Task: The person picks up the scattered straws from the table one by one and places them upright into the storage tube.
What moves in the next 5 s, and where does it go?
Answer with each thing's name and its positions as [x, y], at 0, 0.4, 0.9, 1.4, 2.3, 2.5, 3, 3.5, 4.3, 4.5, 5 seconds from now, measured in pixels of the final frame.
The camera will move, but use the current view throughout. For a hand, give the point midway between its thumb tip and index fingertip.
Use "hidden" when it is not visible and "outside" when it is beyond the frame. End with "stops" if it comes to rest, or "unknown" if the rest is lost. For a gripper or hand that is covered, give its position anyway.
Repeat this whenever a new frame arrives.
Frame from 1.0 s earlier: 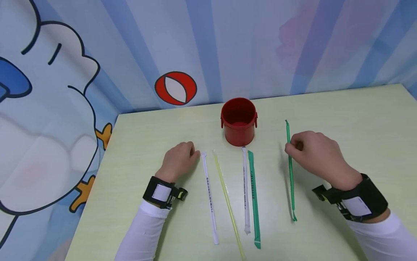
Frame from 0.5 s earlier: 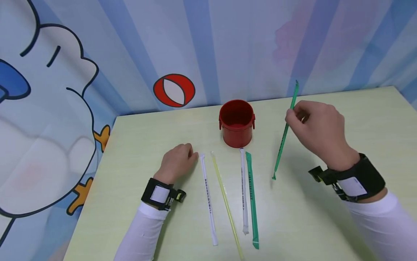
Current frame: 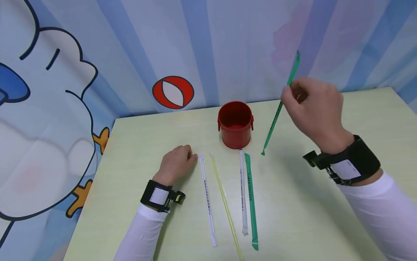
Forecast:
green wrapped straw: [281, 104] [278, 83] [271, 70] [258, 87] [250, 105] [250, 105] [251, 108] [234, 106] stops
right hand: [282, 95] [280, 77] [271, 65] [261, 78] [249, 100] [249, 102] [249, 105] [258, 109] [269, 138] [269, 143] [271, 147]

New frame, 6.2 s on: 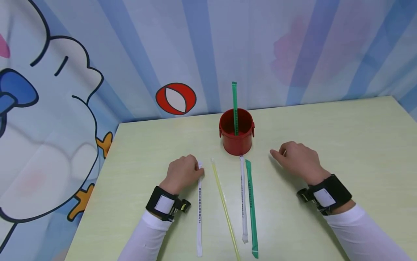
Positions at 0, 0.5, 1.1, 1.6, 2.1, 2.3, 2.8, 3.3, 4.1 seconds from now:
white wrapped straw: [199, 208] [199, 208] [198, 205] [198, 197] [198, 187] [200, 182] [204, 162] [205, 145] [200, 120]
left hand: [200, 170] [199, 170] [196, 167] [194, 160] [194, 151] [194, 146] [192, 130] [189, 113] [180, 99]

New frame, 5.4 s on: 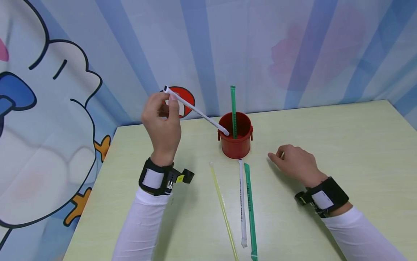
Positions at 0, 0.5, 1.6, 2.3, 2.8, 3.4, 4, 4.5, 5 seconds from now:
white wrapped straw: [197, 111] [208, 118] [218, 127] [220, 119] stops
left hand: [178, 100] [190, 104] [202, 114] [200, 115] [200, 136] [200, 156] stops
right hand: [269, 158] [269, 158] [268, 157] [269, 158] [269, 158] [269, 158] [265, 160] [251, 178] [249, 187]

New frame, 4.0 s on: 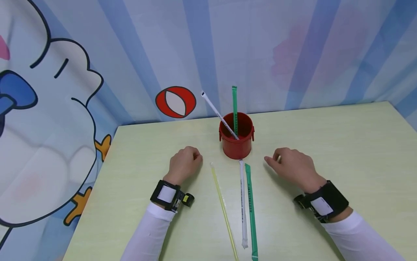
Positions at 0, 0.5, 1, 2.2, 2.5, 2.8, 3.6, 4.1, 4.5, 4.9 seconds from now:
wide green wrapped straw: [251, 213] [251, 213] [252, 213] [269, 200] [275, 192] [277, 183] [273, 157] [272, 131] [273, 111] [271, 99]
right hand: [266, 161] [252, 178] [250, 187] [262, 176] [267, 170] [270, 163] [271, 143] [270, 122] [272, 106] [271, 98]

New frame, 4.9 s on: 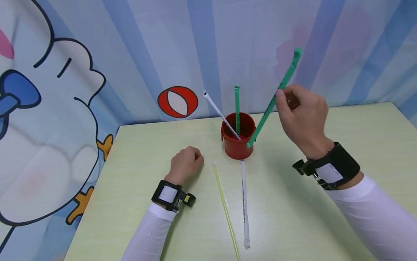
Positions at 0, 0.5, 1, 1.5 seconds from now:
wide green wrapped straw: [274, 99] [272, 90] [259, 106] [254, 111]
right hand: [274, 98] [270, 92] [259, 103] [252, 112]

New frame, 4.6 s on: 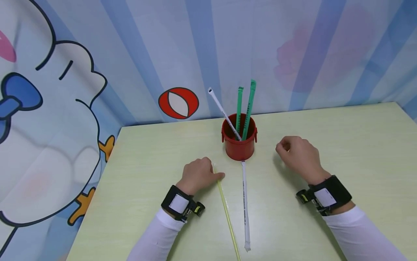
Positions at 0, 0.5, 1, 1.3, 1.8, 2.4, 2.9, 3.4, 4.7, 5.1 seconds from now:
yellow straw: [229, 220] [228, 220] [217, 221] [215, 217] [215, 206] [206, 161] [193, 130] [180, 112] [214, 123] [216, 123]
left hand: [216, 174] [213, 174] [211, 174] [209, 170] [199, 158] [182, 129] [158, 108] [144, 99] [192, 112] [195, 118]

